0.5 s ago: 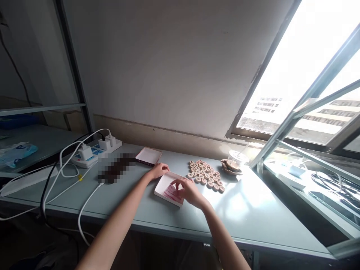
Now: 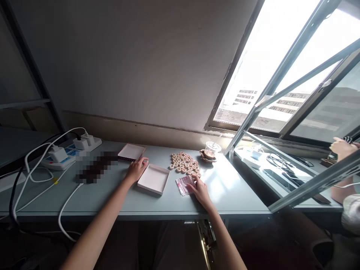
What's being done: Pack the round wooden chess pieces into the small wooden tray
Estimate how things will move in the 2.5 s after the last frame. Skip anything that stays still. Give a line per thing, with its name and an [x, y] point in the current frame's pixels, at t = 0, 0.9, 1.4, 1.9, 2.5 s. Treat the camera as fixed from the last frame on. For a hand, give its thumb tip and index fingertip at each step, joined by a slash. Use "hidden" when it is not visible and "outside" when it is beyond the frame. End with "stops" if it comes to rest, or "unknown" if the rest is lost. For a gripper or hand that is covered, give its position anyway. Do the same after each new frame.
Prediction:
left hand: [147, 163]/[148, 162] [113, 235]/[116, 235] unknown

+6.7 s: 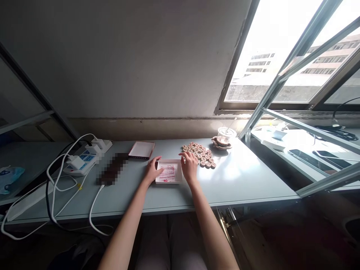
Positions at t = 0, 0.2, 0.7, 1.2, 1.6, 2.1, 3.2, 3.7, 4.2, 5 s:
round wooden chess piece: [185, 161] [185, 161] [172, 159] [161, 163] stops
round wooden chess piece: hidden hidden hidden hidden hidden [187, 161] [165, 164] stops
round wooden chess piece: hidden hidden hidden hidden hidden hidden hidden [189, 162] [170, 164] [170, 164]
right hand: [181, 159]/[178, 156] [186, 161]/[184, 158] [172, 160]/[173, 157] [166, 162]/[165, 161] [189, 158]/[188, 156] [186, 160]/[185, 159] [170, 163]/[168, 164] [190, 166]/[189, 163] [172, 164]/[171, 163] [182, 164]/[184, 163]

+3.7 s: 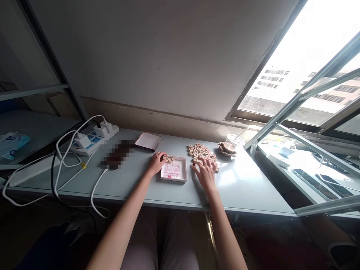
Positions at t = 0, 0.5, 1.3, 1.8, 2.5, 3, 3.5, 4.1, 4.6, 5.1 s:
round wooden chess piece: [195, 162] [176, 160] stops
round wooden chess piece: hidden hidden [190, 161] [182, 161] stops
round wooden chess piece: hidden hidden hidden hidden [194, 161] [167, 163] [166, 165] [166, 165] hidden hidden
round wooden chess piece: hidden hidden hidden hidden hidden hidden hidden [187, 161] [173, 165] [171, 165]
right hand: [195, 165]/[194, 163] [177, 161]/[176, 159] [188, 162]/[190, 162] [185, 162]/[184, 162] [193, 160]/[192, 160] [168, 164]/[168, 165] [188, 157]/[185, 154] [185, 161]/[185, 160] [172, 166]/[171, 166] [198, 159]/[197, 155]

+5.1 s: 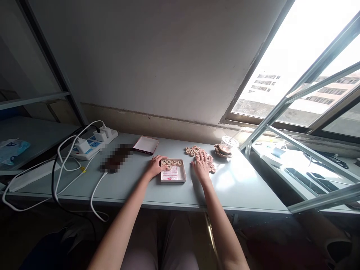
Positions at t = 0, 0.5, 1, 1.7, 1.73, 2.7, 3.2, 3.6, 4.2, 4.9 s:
round wooden chess piece: [195, 160] [184, 163] [174, 167] stops
round wooden chess piece: hidden hidden hidden [193, 163] [193, 163] [180, 168] stops
round wooden chess piece: hidden hidden hidden hidden hidden hidden hidden [203, 165] [189, 162] [164, 173]
right hand: [195, 161]/[194, 156] [184, 164]/[183, 165] [175, 168]/[173, 169] [194, 163]/[193, 162] [193, 163]/[192, 163] [182, 168]/[180, 171] [210, 164]/[208, 159] [205, 163]/[204, 163] [189, 160]/[189, 160] [165, 172]/[166, 173]

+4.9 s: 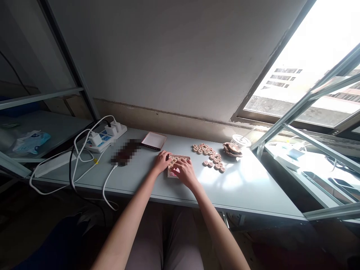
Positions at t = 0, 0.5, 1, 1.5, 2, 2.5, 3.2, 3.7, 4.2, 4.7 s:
round wooden chess piece: hidden hidden [201, 157] [201, 157] [201, 158] [200, 158] [200, 158] [199, 158] [181, 166] [177, 168]
left hand: [171, 158]/[173, 156] [174, 162]/[174, 154] [172, 160]/[174, 155] [171, 159]/[174, 154] [171, 159]/[174, 154] [171, 158]/[174, 154] [136, 142]/[136, 137] [145, 144]/[144, 139] [175, 164]/[174, 154] [174, 166]/[174, 156]
right hand: [172, 168]/[173, 170] [195, 155]/[195, 152] [201, 157]/[201, 155] [201, 157]/[202, 157] [199, 158]/[202, 158] [198, 158]/[202, 159] [198, 158]/[200, 159] [198, 157]/[200, 158] [180, 168]/[180, 166] [179, 168]/[180, 168]

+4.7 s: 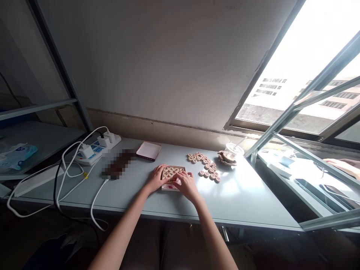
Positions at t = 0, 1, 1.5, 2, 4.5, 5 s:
round wooden chess piece: hidden hidden hidden [190, 160] [181, 178] hidden
round wooden chess piece: hidden hidden hidden hidden [177, 176] [167, 184]
right hand: [174, 180]/[174, 180] [175, 182]/[179, 181] [176, 181]/[178, 182] [190, 165]/[189, 158] [176, 178]/[174, 175] [169, 185]/[165, 183]

